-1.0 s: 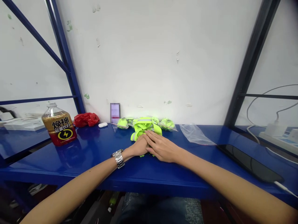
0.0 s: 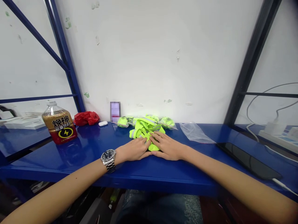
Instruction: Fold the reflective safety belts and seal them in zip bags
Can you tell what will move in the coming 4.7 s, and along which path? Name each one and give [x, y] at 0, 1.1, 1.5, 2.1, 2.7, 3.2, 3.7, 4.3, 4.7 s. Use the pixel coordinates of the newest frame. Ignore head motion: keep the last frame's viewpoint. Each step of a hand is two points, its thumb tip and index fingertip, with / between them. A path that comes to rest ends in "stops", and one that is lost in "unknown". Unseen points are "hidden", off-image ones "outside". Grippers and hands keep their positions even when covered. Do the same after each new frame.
neon yellow reflective safety belt: [147, 132] [148, 133] [148, 133] [149, 131] [151, 135] [151, 137] [150, 136] [151, 138] [151, 143]
left hand: [153, 154]/[151, 145] [147, 138]/[143, 142] [147, 136]/[144, 142] [149, 147]/[146, 142] [144, 140]/[145, 139] [145, 139]/[145, 137] [150, 150]/[144, 144] [145, 136]/[146, 135] [144, 138]/[145, 139]
right hand: [153, 155]/[149, 139] [154, 138]/[154, 136] [153, 139]/[155, 141] [154, 144]/[156, 140] [154, 139]/[160, 144] [153, 134]/[156, 136] [156, 135]/[157, 137] [157, 139]/[160, 142] [155, 139]/[160, 142]

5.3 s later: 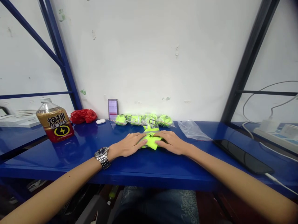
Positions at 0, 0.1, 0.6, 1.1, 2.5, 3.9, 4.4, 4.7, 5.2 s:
neon yellow reflective safety belt: [150, 139] [151, 140] [151, 137] [151, 138] [150, 139] [159, 119] [153, 123] [159, 124] [163, 125]
left hand: [145, 143]/[149, 135] [147, 149]/[149, 136] [146, 139]/[147, 135] [145, 134]/[149, 132] [148, 147]/[151, 134] [158, 114]/[156, 112] [152, 113]/[150, 115] [157, 115]/[156, 117] [158, 118]/[164, 118]
right hand: [156, 143]/[153, 137] [156, 150]/[153, 135] [157, 141]/[154, 136] [158, 131]/[154, 129] [151, 150]/[148, 133] [156, 126]/[161, 124] [162, 118]/[158, 123] [171, 117]/[164, 120] [175, 120]/[171, 116]

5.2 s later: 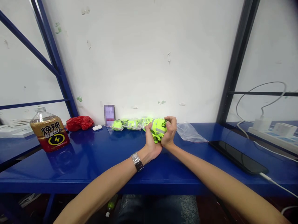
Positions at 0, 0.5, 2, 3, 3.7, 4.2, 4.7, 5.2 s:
neon yellow reflective safety belt: [158, 129] [155, 127] [157, 134] [159, 130] [158, 127] [161, 127] [166, 122] [178, 113]
clear plastic zip bag: [189, 133] [189, 133] [189, 133] [189, 133] [189, 133] [189, 133] [189, 133] [181, 135]
left hand: [152, 123]/[159, 122] [155, 123]/[154, 121] [155, 127]/[154, 115] [167, 135]/[162, 123] [164, 131]/[158, 123] [165, 130]/[159, 121] unknown
right hand: [168, 124]/[165, 120] [162, 124]/[160, 119] [154, 133]/[152, 129] [156, 124]/[154, 126] [160, 121]/[153, 122] [158, 127]/[154, 123] [161, 123]/[162, 118] [172, 112]/[176, 108]

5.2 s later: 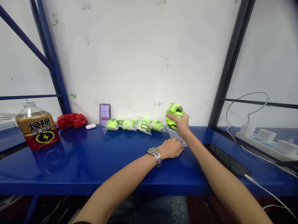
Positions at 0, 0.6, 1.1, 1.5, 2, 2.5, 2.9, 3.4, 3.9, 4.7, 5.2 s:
neon yellow reflective safety belt: [174, 116] [166, 120] [149, 137] [149, 138] [154, 137] [154, 139] [153, 138] [155, 143] [158, 143] [158, 145] [156, 149]
clear plastic zip bag: [176, 137] [128, 134] [123, 130] [124, 142] [128, 137] [125, 127] [132, 125] [136, 123] [135, 131] [130, 136] [133, 136]
left hand: [185, 149]/[181, 145] [139, 141]/[136, 142] [142, 137]/[139, 140] [138, 151]/[142, 128] [142, 149]/[142, 129] [149, 147]/[153, 125] [146, 133]/[143, 132] [149, 138]/[150, 141] [145, 147]/[152, 132] [152, 150]/[155, 138] [154, 150]/[156, 135]
right hand: [168, 115]/[172, 111] [160, 122]/[163, 116] [153, 141]/[150, 134] [153, 143]/[150, 135] [151, 143]/[148, 135] [149, 146]/[144, 131] [148, 144]/[147, 134] [149, 140]/[149, 136] [151, 146]/[152, 143] [152, 144]/[147, 140] [147, 138]/[150, 136]

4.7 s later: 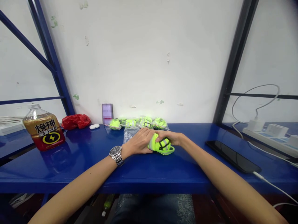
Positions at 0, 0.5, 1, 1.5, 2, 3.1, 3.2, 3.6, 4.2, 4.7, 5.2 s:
neon yellow reflective safety belt: [161, 143] [159, 147] [157, 137] [153, 136] [140, 129] [148, 132] [145, 127] [146, 132] [145, 131] [147, 132] [149, 133]
clear plastic zip bag: [133, 134] [135, 134] [134, 132] [135, 130] [141, 130] [146, 131] [146, 125] [146, 130] [145, 129] [148, 130] [149, 132]
left hand: [156, 148]/[158, 136] [157, 148]/[159, 133] [151, 145]/[154, 127] [151, 144]/[154, 127] [155, 143]/[159, 130] [158, 137]/[152, 117] [155, 132]/[147, 112] [156, 128]/[149, 111] [139, 115]/[139, 115] [138, 118]/[137, 119] [136, 119]/[134, 120]
right hand: [155, 142]/[150, 138] [150, 136]/[153, 134] [157, 136]/[151, 133] [151, 143]/[150, 132] [152, 136]/[155, 138] [152, 127]/[156, 128] [152, 127]/[154, 118] [156, 124]/[156, 125] [159, 122]/[155, 121] [162, 120]/[158, 115] [159, 119]/[160, 120]

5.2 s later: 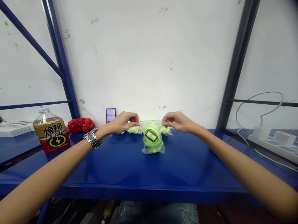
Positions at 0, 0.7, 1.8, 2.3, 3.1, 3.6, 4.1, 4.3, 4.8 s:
left hand: [140, 125]/[138, 125] [140, 124]/[141, 118] [143, 124]/[141, 127] [143, 126]/[142, 128] [136, 128]/[142, 128] [148, 125]/[149, 126] [147, 127]/[148, 128] stops

